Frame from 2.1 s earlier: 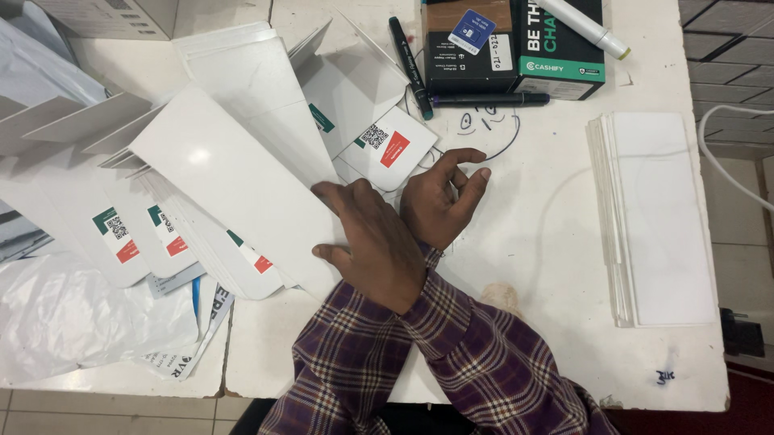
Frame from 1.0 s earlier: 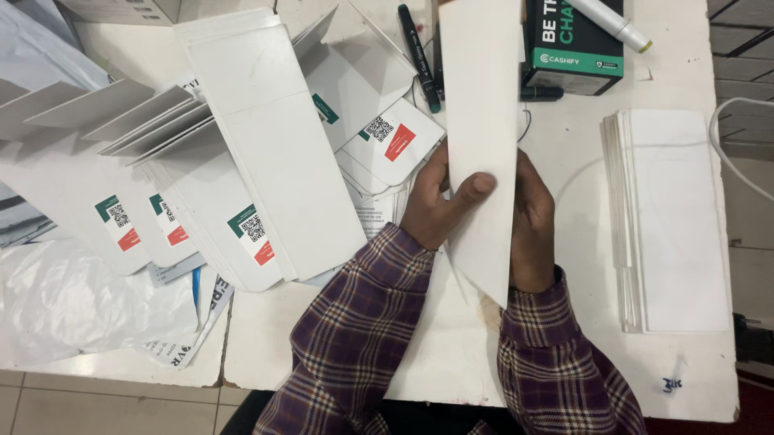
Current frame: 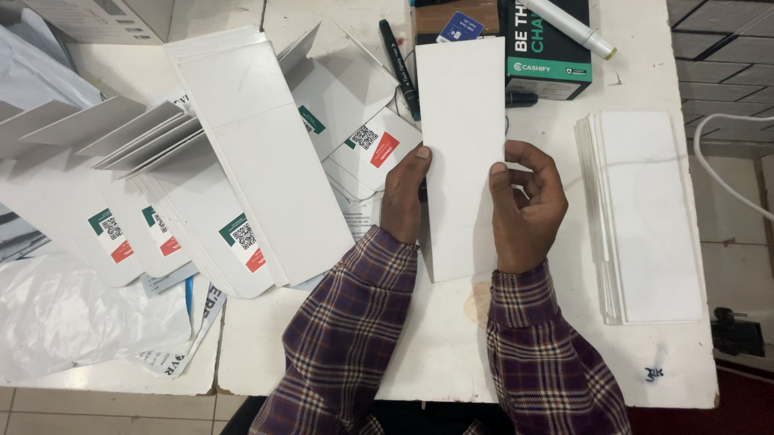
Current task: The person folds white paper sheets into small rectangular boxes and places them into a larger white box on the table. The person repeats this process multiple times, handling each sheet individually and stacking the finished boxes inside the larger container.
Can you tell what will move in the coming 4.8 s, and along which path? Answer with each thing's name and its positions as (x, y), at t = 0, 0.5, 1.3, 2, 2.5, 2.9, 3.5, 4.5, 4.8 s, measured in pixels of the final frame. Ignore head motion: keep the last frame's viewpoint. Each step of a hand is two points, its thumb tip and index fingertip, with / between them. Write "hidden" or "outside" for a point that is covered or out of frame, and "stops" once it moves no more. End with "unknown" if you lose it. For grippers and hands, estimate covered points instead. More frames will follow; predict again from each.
white paper sheet: (464, 157) (464, 155) (438, 109) (491, 147) (492, 158) (454, 153) (445, 165) (423, 142) (440, 148)
left hand: (423, 152)/(447, 149) (424, 150)/(427, 128) (399, 141)/(378, 121) (366, 131)/(390, 103) (401, 141)/(447, 141) (416, 159)/(434, 130) (403, 138)/(416, 136) (390, 139)/(403, 127) (383, 136)/(416, 133)
right hand: (494, 166)/(509, 149) (488, 170)/(519, 144) (497, 164)/(501, 150) (557, 159)/(536, 145) (529, 165)/(490, 151) (464, 177)/(465, 190) (473, 175)/(482, 136) (413, 213)/(444, 155) (435, 209)/(466, 158)

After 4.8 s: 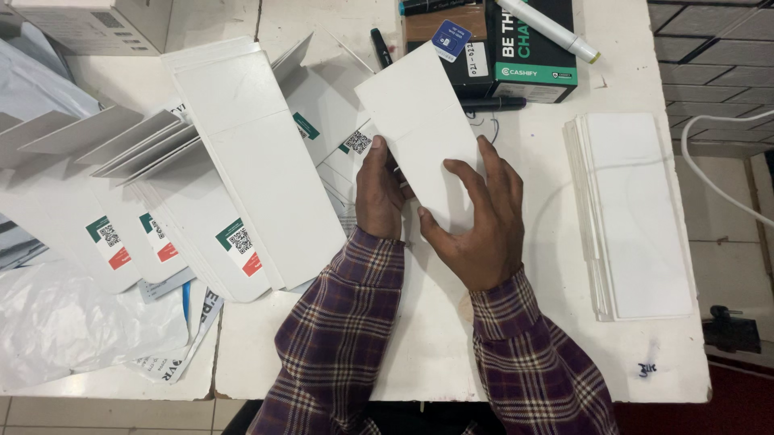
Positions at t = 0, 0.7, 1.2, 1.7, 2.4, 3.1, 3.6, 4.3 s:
white paper sheet: (429, 151) (644, 199) (637, 214) stops
white paper sheet: (266, 167) (266, 167) (266, 167) (266, 167) (266, 167) (266, 167) (266, 167) (362, 130)
left hand: (374, 140)/(407, 137) (419, 147)/(445, 137) (424, 153)/(446, 142) (427, 153)/(447, 141) (439, 161)/(446, 142) (411, 141)/(434, 134) (410, 163)/(421, 140) (503, 219)/(499, 216)
right hand: (427, 211)/(454, 160) (602, 239)/(689, 195) (602, 235)/(674, 196) (592, 233)/(658, 196) (587, 225)/(636, 188) (349, 246)/(346, 207) (288, 239)/(313, 156) (383, 190)/(398, 147)

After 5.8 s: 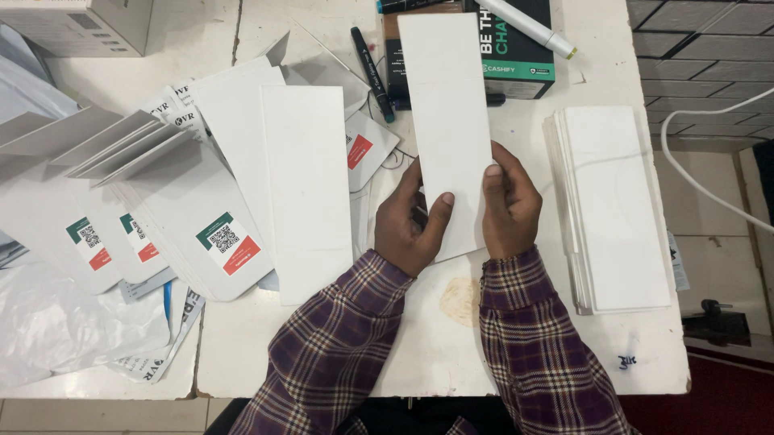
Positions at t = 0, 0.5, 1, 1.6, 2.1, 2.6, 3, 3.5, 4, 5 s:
white paper sheet: (450, 135) (473, 139) (531, 188) (619, 208) stops
white paper sheet: (308, 193) (308, 193) (308, 193) (308, 193) (322, 188) (472, 203) (463, 209) (438, 219) (455, 211) (464, 217)
left hand: (452, 194)/(429, 143) (448, 195)/(450, 165) (491, 249)/(501, 198) (495, 257)/(507, 222) (397, 230)/(354, 187) (382, 221)/(344, 186) (389, 225)/(355, 188) (413, 237)/(394, 201) (420, 253)/(427, 205) (446, 259)/(425, 199)
right hand: (493, 166)/(492, 144) (455, 214)/(502, 171) (506, 263)/(544, 216) (580, 261)/(620, 229) (451, 231)/(468, 196) (434, 217)/(474, 178) (432, 229)/(469, 180) (419, 244)/(442, 186) (439, 235)/(460, 181) (446, 231)/(507, 163)

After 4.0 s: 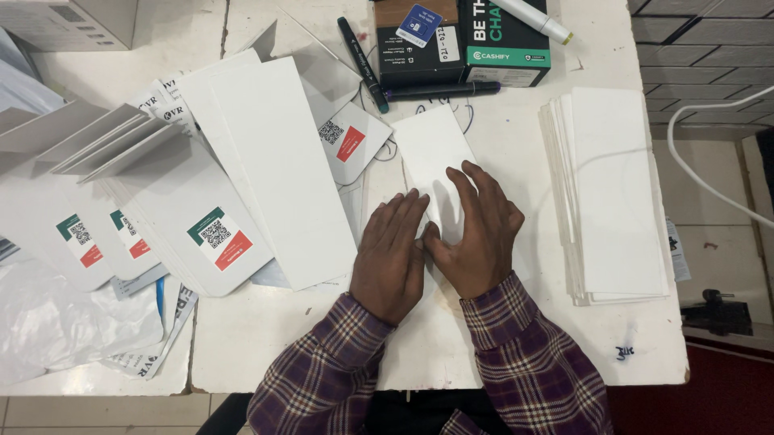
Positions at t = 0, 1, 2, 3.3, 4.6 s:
white paper sheet: (450, 203) (459, 209) (469, 216) (471, 218) (464, 225)
left hand: (412, 245)/(419, 197) (438, 252)/(418, 191) (416, 232)/(428, 204) (406, 228)/(417, 204) (408, 225)/(426, 223)
right hand: (433, 227)/(453, 172) (440, 223)/(501, 153) (472, 198)/(499, 168) (479, 200)/(514, 167) (482, 202)/(508, 173)

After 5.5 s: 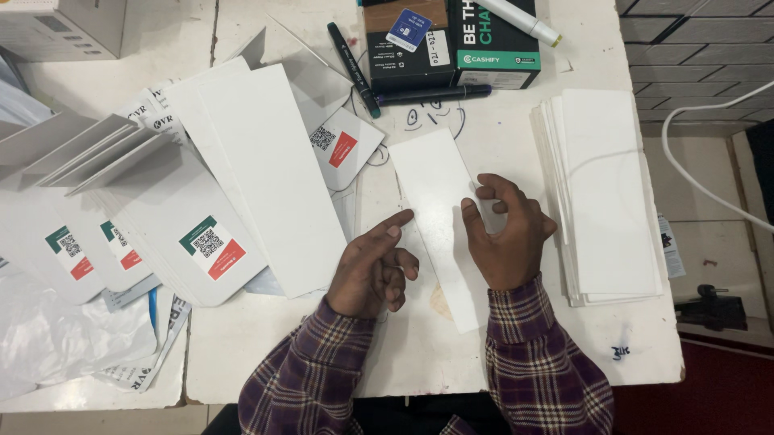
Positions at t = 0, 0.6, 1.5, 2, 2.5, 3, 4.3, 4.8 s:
white paper sheet: (450, 230) (453, 229) (458, 225) (456, 219) (453, 225) (463, 207) (464, 226) (622, 195)
left hand: (393, 228)/(409, 219) (401, 230)/(417, 225) (450, 275)/(430, 214) (473, 331)/(447, 243) (470, 337)/(449, 248) (463, 300)/(450, 223) (455, 291)/(449, 216) (459, 281)/(450, 220)
right hand: (465, 206)/(482, 179) (468, 208)/(486, 181) (454, 210)/(475, 178) (464, 164)/(481, 131) (483, 145)/(490, 126) (500, 131)/(522, 106) (454, 238)/(476, 175) (575, 198)/(622, 157)

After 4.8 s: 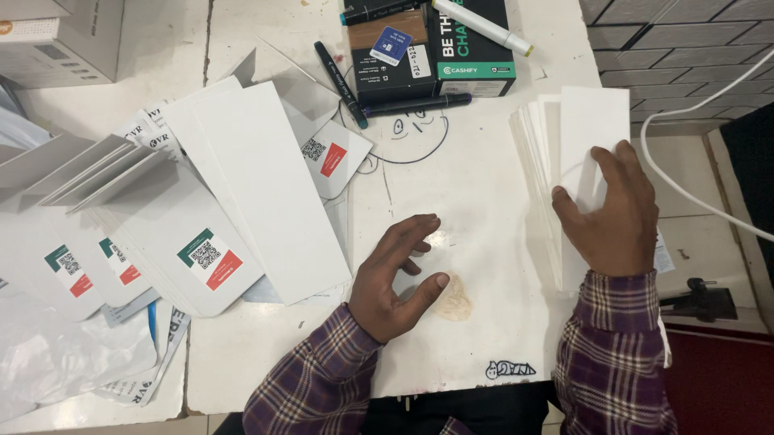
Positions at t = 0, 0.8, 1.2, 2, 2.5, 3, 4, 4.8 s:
white paper sheet: (596, 187) (577, 195) stops
white paper sheet: (283, 191) (283, 191) (283, 191) (283, 191) (289, 179) (377, 167) (384, 184) (414, 209)
left hand: (447, 278)/(435, 220) (449, 279)/(437, 221) (437, 266)/(426, 222) (392, 253)/(366, 240) (383, 248)/(363, 234) (384, 241)/(363, 218) (383, 231)/(345, 192) (400, 248)/(395, 207)
right hand: (557, 194)/(598, 153) (543, 208)/(590, 152) (529, 206)/(570, 157) (333, 252)/(335, 198) (362, 221)/(355, 196) (439, 192)/(434, 182) (437, 207)/(442, 195) (393, 306)/(420, 250)

